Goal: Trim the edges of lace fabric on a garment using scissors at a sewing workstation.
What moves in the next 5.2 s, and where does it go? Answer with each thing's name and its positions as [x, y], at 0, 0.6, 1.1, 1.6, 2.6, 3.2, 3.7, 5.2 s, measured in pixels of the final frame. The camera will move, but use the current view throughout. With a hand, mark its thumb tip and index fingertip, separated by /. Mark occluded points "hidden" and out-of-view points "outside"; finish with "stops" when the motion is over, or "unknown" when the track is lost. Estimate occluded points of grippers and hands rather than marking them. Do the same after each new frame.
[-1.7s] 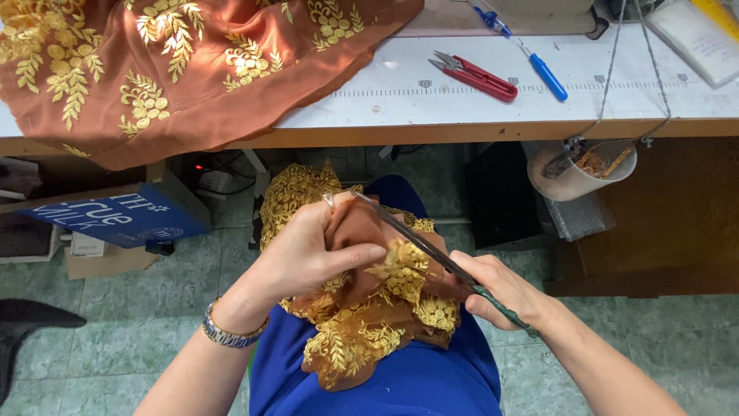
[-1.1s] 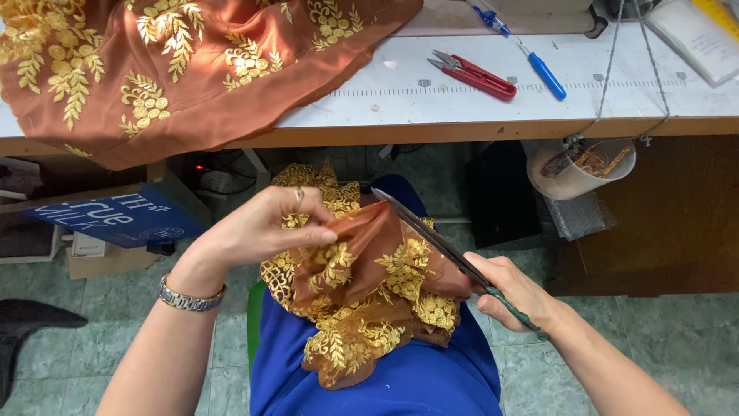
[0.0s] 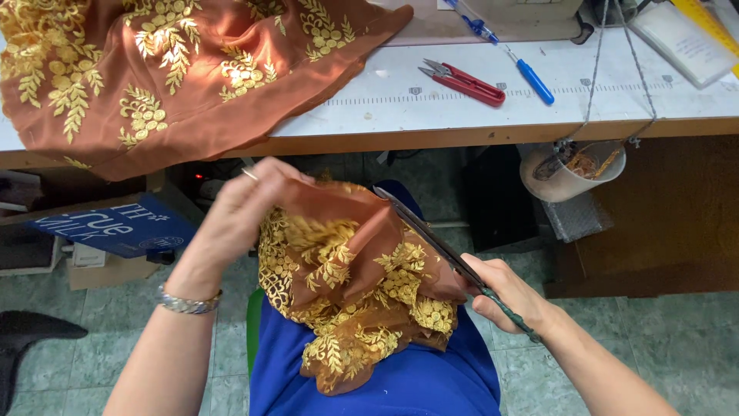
large green-handled scissors: [460, 265] [443, 258] [434, 256] [427, 253] [431, 254] [432, 258] [430, 255] [439, 257]
brown garment piece with gold lace: [358, 281] [347, 268] [350, 268] [345, 269] [343, 270] [346, 271] [346, 273] [352, 284]
left hand: [282, 179]/[303, 188] [315, 172]/[276, 158] [307, 166]/[273, 174] [301, 166]/[266, 179] [305, 168]/[277, 179] [313, 174]/[293, 179] [319, 179]/[303, 187] [321, 231]/[313, 237]
right hand: [471, 301]/[468, 296] [459, 295]/[431, 264] [452, 292]/[413, 258] [444, 289]/[412, 261] [443, 289]/[429, 272] [448, 294]/[434, 277] [441, 291]/[409, 250] [449, 289]/[448, 285]

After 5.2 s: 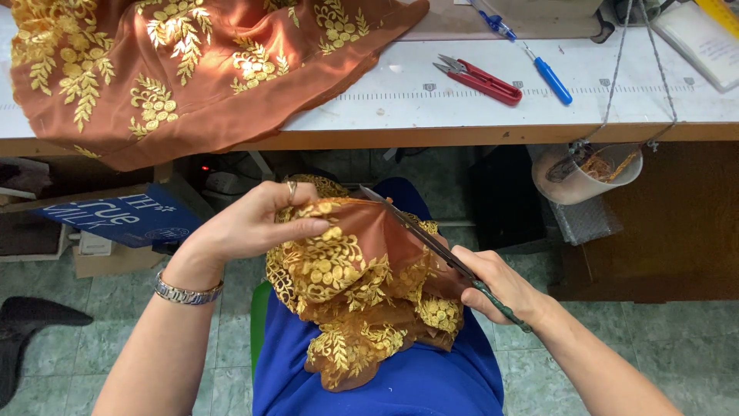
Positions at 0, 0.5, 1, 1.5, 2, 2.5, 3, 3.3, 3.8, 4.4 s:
brown garment piece with gold lace: [360, 283] [361, 282] [362, 285] [363, 284] [361, 281] [360, 279] [360, 283] [362, 281] [365, 270] [369, 270]
left hand: [330, 228]/[322, 234] [298, 227]/[300, 223] [305, 223]/[312, 214] [320, 231]/[325, 210] [284, 191]/[285, 182] [281, 175]/[289, 178] [306, 207]/[308, 205] [295, 202]/[293, 191] [336, 178]/[300, 159] [367, 187]/[329, 174]
right hand: [457, 291]/[456, 286] [461, 292]/[460, 287] [465, 293]/[463, 289] [464, 292]/[464, 289] [462, 291]/[462, 289] [465, 293]/[465, 290] [466, 292]/[466, 289] [464, 290]/[462, 290] [465, 291]/[459, 282] [457, 292]/[416, 244]

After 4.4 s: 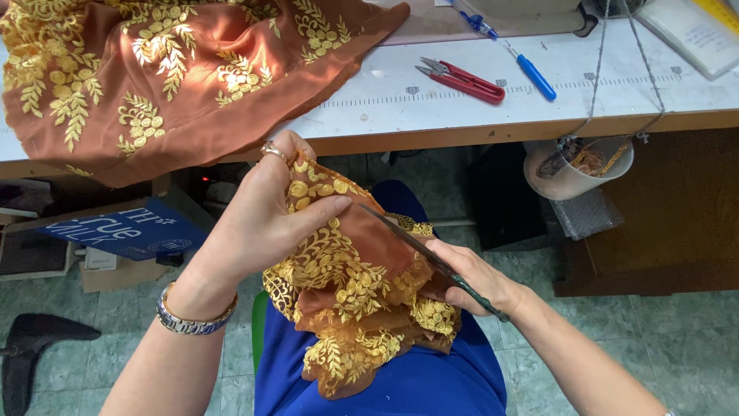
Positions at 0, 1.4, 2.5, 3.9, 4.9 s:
large green-handled scissors: [435, 260] [440, 262] [441, 266] [443, 269] [455, 271]
left hand: [348, 194]/[308, 183] [339, 200]/[300, 185] [338, 204]/[303, 196] [356, 218]/[323, 214] [313, 213]/[324, 207]
right hand: [444, 295]/[405, 248] [459, 301]/[425, 267] [463, 307]/[455, 289] [455, 305]/[458, 292] [460, 297]/[459, 296]

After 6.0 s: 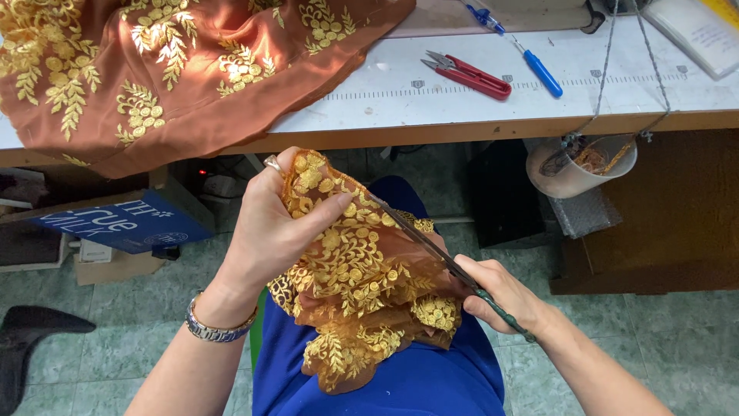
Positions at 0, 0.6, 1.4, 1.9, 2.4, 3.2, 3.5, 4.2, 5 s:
left hand: [350, 194]/[324, 189] [353, 200]/[322, 199] [354, 205]/[332, 188] [359, 206]/[334, 196] [356, 204]/[335, 193] [356, 206]/[337, 200] [358, 206]/[340, 200] [347, 206]/[344, 193] [342, 193]/[340, 161]
right hand: [467, 305]/[455, 288] [468, 306]/[430, 267] [467, 303]/[431, 269] [462, 302]/[434, 270] [462, 302]/[440, 276] [462, 305]/[452, 287] [460, 303]/[439, 284] [465, 301]/[461, 290] [463, 297]/[467, 298]

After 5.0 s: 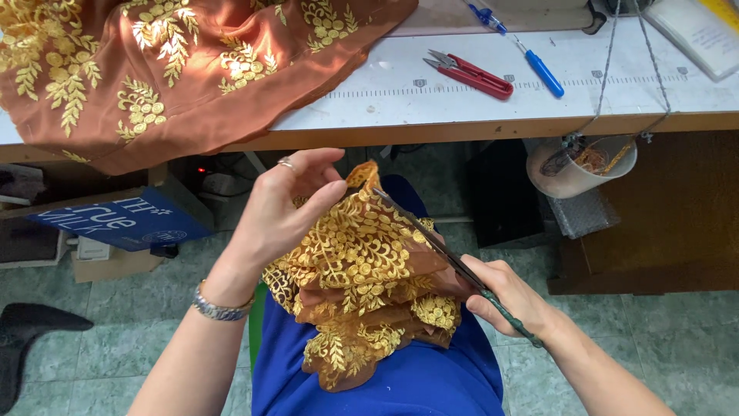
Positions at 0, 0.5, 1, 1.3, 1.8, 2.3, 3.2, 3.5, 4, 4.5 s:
large green-handled scissors: [458, 266] [456, 273] [465, 274] [455, 274] [453, 273] [454, 273] [451, 271] [454, 272] [440, 257] [439, 258]
left hand: [344, 192]/[342, 159] [375, 179]/[407, 198] [341, 176]/[359, 176] [307, 172]/[333, 169] [365, 188]/[358, 187] [371, 196]/[362, 184] [362, 194]/[327, 186] [367, 198]/[335, 188] [390, 221]/[370, 193] [382, 212]/[368, 193]
right hand: [464, 296]/[467, 297] [469, 314]/[467, 299] [474, 309]/[466, 298] [462, 312]/[451, 299] [458, 310]/[444, 296] [459, 311]/[454, 299] [471, 313]/[440, 255] [475, 317]/[443, 259] [455, 303]/[418, 261] [443, 301]/[409, 265]

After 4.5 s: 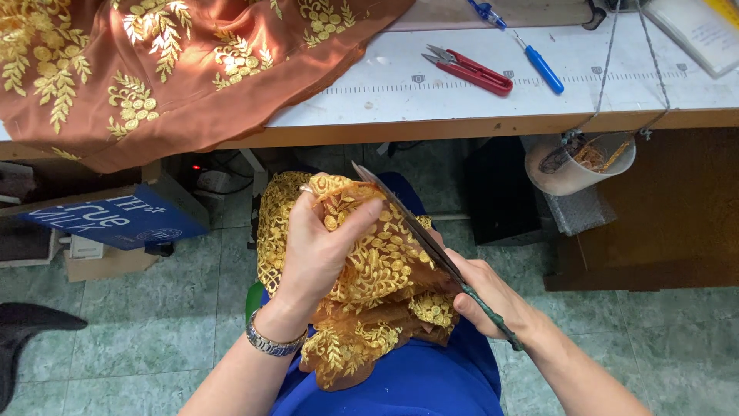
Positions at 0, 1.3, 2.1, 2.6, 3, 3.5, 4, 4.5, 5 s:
large green-handled scissors: [440, 257] [445, 266] [445, 266] [445, 270] stops
left hand: [383, 210]/[368, 190] [344, 182]/[337, 183] [341, 182]/[339, 194] [363, 199]/[359, 209] [358, 196]/[354, 201] [354, 192]/[351, 204] [355, 193]/[348, 196] stops
right hand: [444, 300]/[409, 263] [461, 309]/[415, 254] [462, 308]/[416, 253] [460, 312]/[423, 274] [460, 313]/[441, 293] [457, 310]/[439, 291] [454, 309]/[444, 293] [458, 311]/[434, 289] [450, 306]/[449, 293]

